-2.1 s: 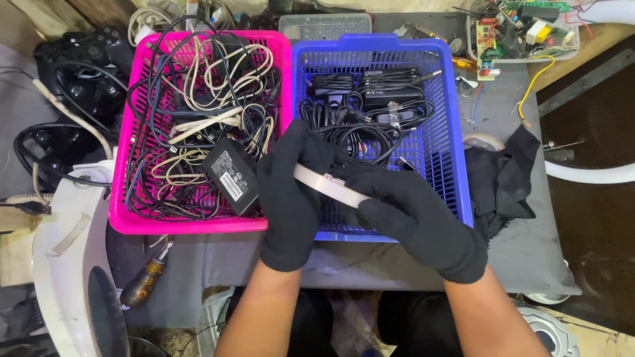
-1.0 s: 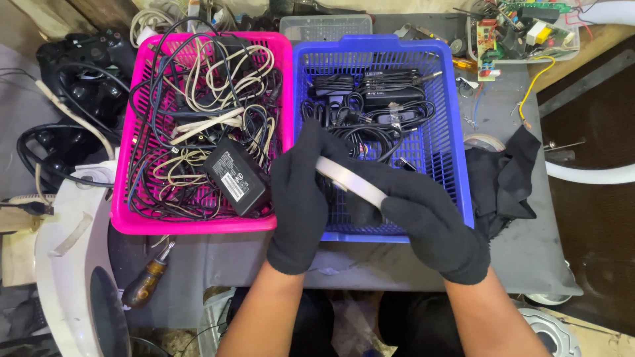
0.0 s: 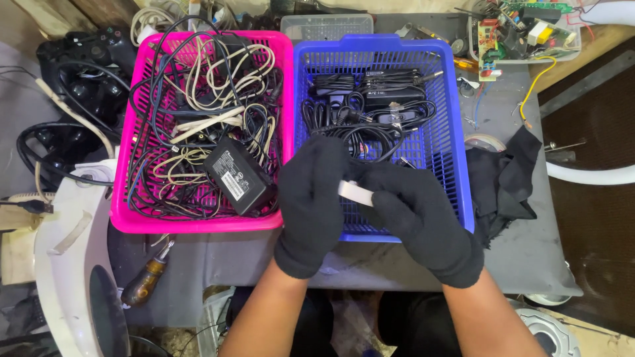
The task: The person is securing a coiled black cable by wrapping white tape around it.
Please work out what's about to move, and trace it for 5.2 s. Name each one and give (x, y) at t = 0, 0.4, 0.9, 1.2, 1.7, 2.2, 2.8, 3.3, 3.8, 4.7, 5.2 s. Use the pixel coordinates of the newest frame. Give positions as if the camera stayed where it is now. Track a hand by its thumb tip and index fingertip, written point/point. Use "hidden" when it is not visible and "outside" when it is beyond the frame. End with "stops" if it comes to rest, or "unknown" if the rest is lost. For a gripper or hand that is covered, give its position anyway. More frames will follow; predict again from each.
left hand: (331, 146)/(346, 172) (329, 144)/(349, 169) (339, 147)/(352, 172) (330, 135)/(343, 174) (329, 121)/(348, 165) (352, 145)/(360, 161) (342, 139)/(359, 156) (342, 137)/(353, 162) stops
right hand: (371, 192)/(368, 209) (369, 201)/(344, 211) (374, 213)/(366, 228) (375, 223)/(336, 215) (372, 216)/(360, 233) (370, 203)/(379, 230) (373, 206)/(379, 230) (377, 198)/(376, 218) (373, 197)/(369, 211) (378, 194)/(367, 201) (383, 194)/(369, 196)

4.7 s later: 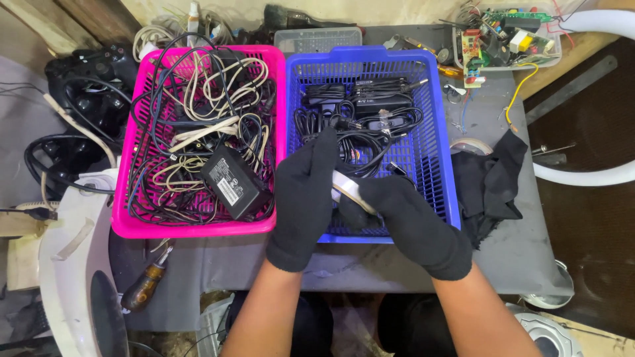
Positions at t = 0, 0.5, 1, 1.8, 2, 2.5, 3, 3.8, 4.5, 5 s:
left hand: (327, 139)/(340, 170) (330, 141)/(341, 170) (328, 140)/(342, 167) (324, 135)/(339, 157) (324, 134)/(338, 158) (328, 136)/(340, 163) (320, 136)/(333, 166) (321, 135)/(334, 161) stops
right hand: (365, 198)/(355, 205) (371, 198)/(358, 200) (370, 199)/(356, 198) (368, 200)/(351, 193) (367, 198)/(349, 190) (368, 192)/(353, 191) (364, 192)/(349, 191) (368, 194)/(353, 192) (368, 195)/(352, 196) (369, 196)/(356, 197)

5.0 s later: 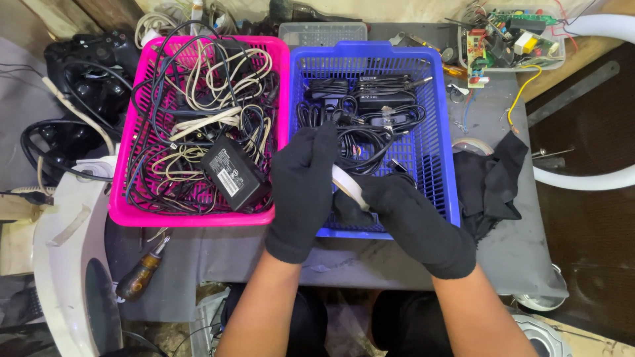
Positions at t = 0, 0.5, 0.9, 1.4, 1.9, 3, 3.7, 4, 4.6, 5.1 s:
roll of whitish tape: (348, 187) (350, 180) (389, 137) (407, 129) (384, 157) (384, 157) (393, 147) (393, 146) (395, 145) (411, 137)
left hand: (330, 129)/(341, 155) (322, 121)/(335, 145) (357, 141)/(356, 125) (383, 158)/(390, 136) (368, 166)/(390, 158) (372, 169)/(388, 154) (360, 154)/(379, 145) (354, 144)/(383, 145) (361, 145)/(385, 147) (377, 157)/(368, 146)
right hand: (371, 192)/(358, 193) (364, 182)/(353, 170) (380, 162)/(367, 137) (419, 144)/(394, 113) (394, 166)/(371, 143) (387, 154)/(357, 142) (387, 136)/(359, 126) (383, 142)/(360, 124) (389, 137)/(370, 115) (395, 139)/(378, 113)

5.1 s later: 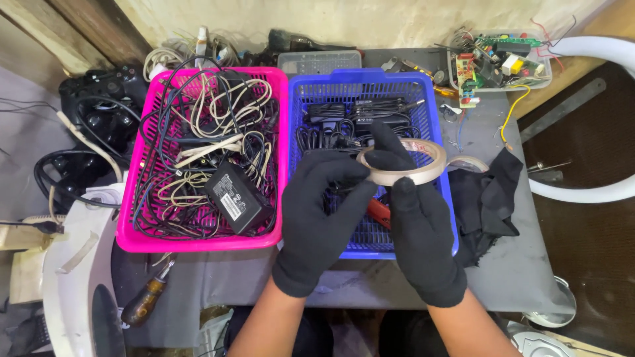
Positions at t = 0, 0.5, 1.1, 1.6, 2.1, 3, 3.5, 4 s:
roll of whitish tape: (402, 162) (412, 160) (411, 159) (421, 157) (419, 155) (409, 157) (427, 149) (424, 158)
left hand: (371, 180)/(361, 171) (375, 178)/(366, 173) (367, 175)/(363, 172) (380, 179)/(379, 171) (375, 175)/(372, 171) (364, 171)/(362, 171) (390, 180)/(377, 172) (390, 177)/(378, 179)
right hand: (386, 165)/(370, 139) (389, 166)/(376, 138) (398, 164)/(388, 133) (394, 168)/(392, 133) (394, 167)/(389, 135) (400, 173)/(380, 149) (405, 188)/(392, 169) (405, 182)/(381, 176)

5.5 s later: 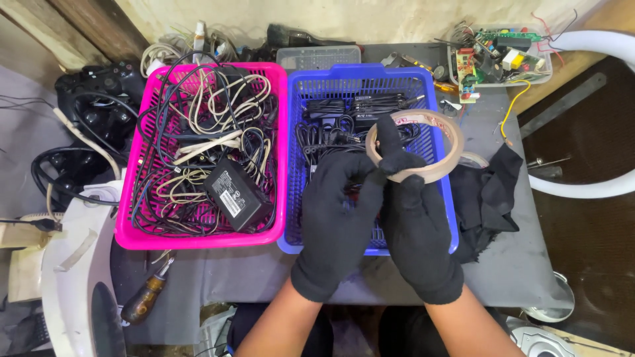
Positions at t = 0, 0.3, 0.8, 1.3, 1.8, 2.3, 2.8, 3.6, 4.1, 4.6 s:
roll of whitish tape: (415, 146) (411, 145) (426, 145) (426, 144) (421, 145) (402, 153) (405, 158) (414, 155) (411, 155) (398, 159)
left hand: (385, 167)/(377, 171) (365, 163)/(361, 161) (387, 169)/(378, 166) (382, 169)/(378, 163) (370, 167)/(367, 161) (356, 161)/(353, 156) (341, 159)/(336, 155) (326, 152)/(328, 152) (370, 172)/(374, 149) (367, 171)/(370, 148)
right hand: (409, 186)/(402, 166) (410, 184)/(403, 164) (408, 186)/(402, 163) (409, 163)/(395, 136) (408, 160)/(385, 142) (429, 156)/(403, 138) (440, 153)/(413, 135) (453, 151)/(428, 137) (458, 155)/(498, 142) (443, 146)/(415, 132)

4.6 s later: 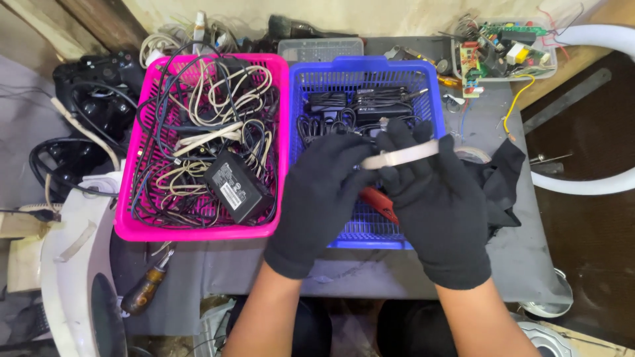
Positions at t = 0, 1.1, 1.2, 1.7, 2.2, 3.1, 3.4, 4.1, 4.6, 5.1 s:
roll of whitish tape: (401, 156) (415, 167) (415, 167) (418, 164) (426, 159) stops
coiled black power cable: (353, 167) (353, 167) (353, 167) (353, 167) (347, 163) (356, 141) (355, 141) (419, 127) (364, 129) (335, 155)
left hand: (369, 168)/(373, 145) (347, 154)/(313, 121) (339, 161)/(302, 117) (332, 167)/(308, 119) (331, 172)/(318, 119) (349, 155)/(305, 101) (350, 153)/(327, 119) (316, 138)/(317, 152) (391, 180)/(365, 140) (325, 160)/(330, 162)
right hand: (447, 143)/(418, 129) (426, 147)/(426, 153) (418, 149)/(429, 156) (426, 152)/(451, 127) (344, 165)/(360, 153) (386, 149)/(377, 125) (390, 150)/(383, 125) (425, 135)/(418, 127) (394, 130)/(381, 131) (337, 166)/(353, 142)

